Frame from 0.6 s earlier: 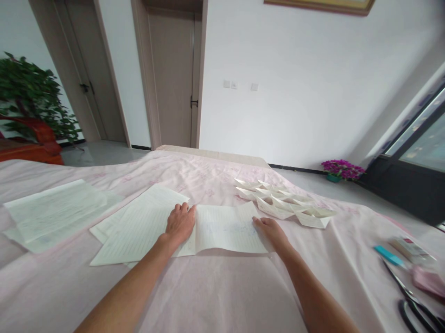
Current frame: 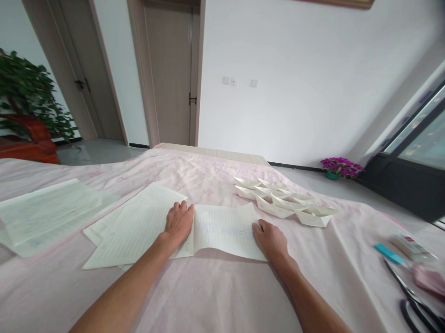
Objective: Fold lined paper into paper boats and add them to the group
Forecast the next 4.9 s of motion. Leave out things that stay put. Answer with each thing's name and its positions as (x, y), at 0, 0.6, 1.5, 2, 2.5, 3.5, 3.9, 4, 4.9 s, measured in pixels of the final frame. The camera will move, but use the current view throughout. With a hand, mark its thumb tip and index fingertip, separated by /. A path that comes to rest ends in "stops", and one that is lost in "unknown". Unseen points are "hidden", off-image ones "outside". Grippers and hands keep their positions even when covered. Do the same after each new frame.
lined paper sheet with blue handwriting: (228, 230) (228, 233) (229, 236) (228, 238) (229, 238) (232, 242) (234, 243) (235, 244) (243, 247)
right hand: (256, 224)/(258, 234) (256, 230)/(259, 239) (255, 233)/(258, 244) (254, 233)/(258, 246) (256, 236)/(263, 251) (261, 248)/(270, 261) (262, 249)/(271, 263) (264, 249)/(272, 263) (274, 253)/(281, 266)

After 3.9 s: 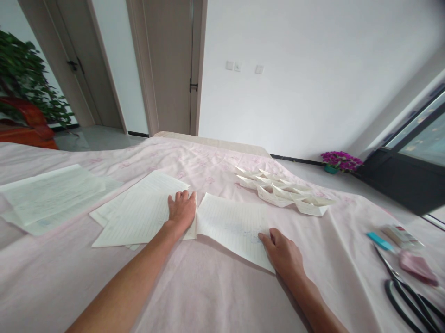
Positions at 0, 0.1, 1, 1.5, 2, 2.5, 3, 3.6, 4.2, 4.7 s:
lined paper sheet with blue handwriting: (235, 228) (236, 229) (243, 233) (243, 228) (239, 233) stops
thin pad of lined paper: (146, 220) (146, 220) (146, 220) (141, 219) (158, 211) stops
left hand: (192, 201)/(196, 195) (192, 201)/(196, 195) (191, 201)/(195, 196) (193, 202)/(195, 197) (207, 218)/(211, 205) (208, 221)/(209, 209) stops
right hand: (263, 234)/(270, 246) (264, 234)/(271, 246) (274, 237)/(280, 249) (281, 239)/(287, 249) (284, 236)/(285, 244) (334, 216)/(325, 206) (330, 218)/(324, 216) (328, 218)/(323, 215) (323, 216)/(320, 215) (329, 217)/(319, 210)

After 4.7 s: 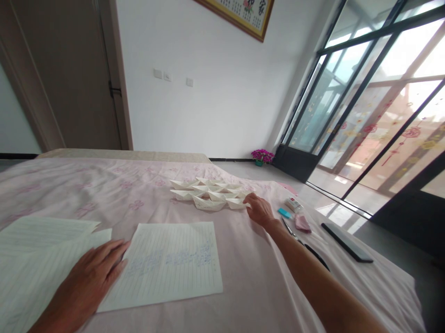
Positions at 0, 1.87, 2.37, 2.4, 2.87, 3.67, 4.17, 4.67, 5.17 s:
lined paper sheet with blue handwriting: (168, 262) (167, 261) (167, 260) (166, 260) (166, 260) (173, 260) (170, 260) (164, 261) (93, 316)
thin pad of lined paper: (32, 282) hidden hidden hidden hidden outside stops
right hand: (250, 207)/(244, 203) (194, 239)/(193, 231) (195, 238)/(193, 230) (195, 238)/(193, 230) (195, 238)/(198, 225) (194, 239)/(193, 228) (194, 237)/(195, 226) (194, 234)/(195, 219) (159, 224)/(157, 231)

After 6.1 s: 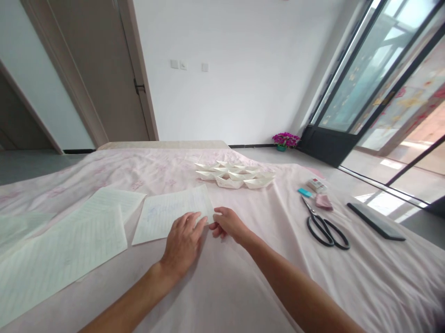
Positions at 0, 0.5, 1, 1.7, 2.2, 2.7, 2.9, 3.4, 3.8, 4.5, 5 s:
lined paper sheet with blue handwriting: (174, 214) (171, 212) (169, 219) (169, 224) (177, 232) (163, 260) stops
black-handled scissors: (320, 223) (315, 219) (292, 225) (250, 236) (227, 211) (218, 213) (225, 212) (249, 232) (247, 235) stops
left hand: (195, 233)/(206, 220) (188, 223)/(198, 216) (186, 229)/(195, 220) (187, 228)/(196, 217) (197, 239)/(208, 225) (177, 205)/(179, 202) (174, 207)/(174, 209) (170, 205)/(169, 210) stops
right hand: (214, 219)/(212, 211) (318, 228)/(318, 226) unknown

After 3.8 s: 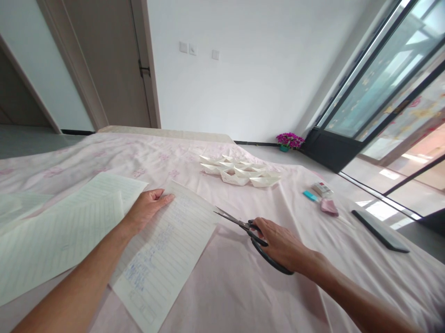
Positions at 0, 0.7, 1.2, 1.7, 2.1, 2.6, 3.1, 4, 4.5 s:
lined paper sheet with blue handwriting: (165, 250) (165, 251) (166, 251) (165, 252) (165, 253) (169, 255) (169, 255) (171, 259) (173, 262)
left hand: (176, 197)/(175, 200) (177, 198)/(177, 200) (177, 198)/(177, 200) (177, 198)/(177, 201) (177, 199)/(177, 202) (180, 200)/(178, 204) (181, 201)/(180, 203) (184, 204)/(183, 207) (185, 205)/(186, 207)
right hand: (257, 238)/(256, 235) (255, 238)/(258, 238) (255, 240)/(258, 239) (258, 241)/(261, 243) (258, 240)/(261, 241) (254, 239)/(256, 239) stops

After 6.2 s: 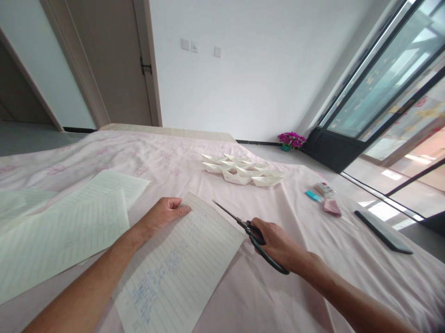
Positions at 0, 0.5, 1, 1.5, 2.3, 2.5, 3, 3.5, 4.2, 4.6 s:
right hand: (254, 239)/(260, 240) (251, 239)/(253, 237) (251, 239)/(255, 238) (249, 239)/(255, 240) (250, 240)/(255, 239) (251, 241)/(254, 239) (249, 239)/(255, 241) (250, 239)/(256, 243) (246, 239)/(252, 240) (247, 240)/(251, 238)

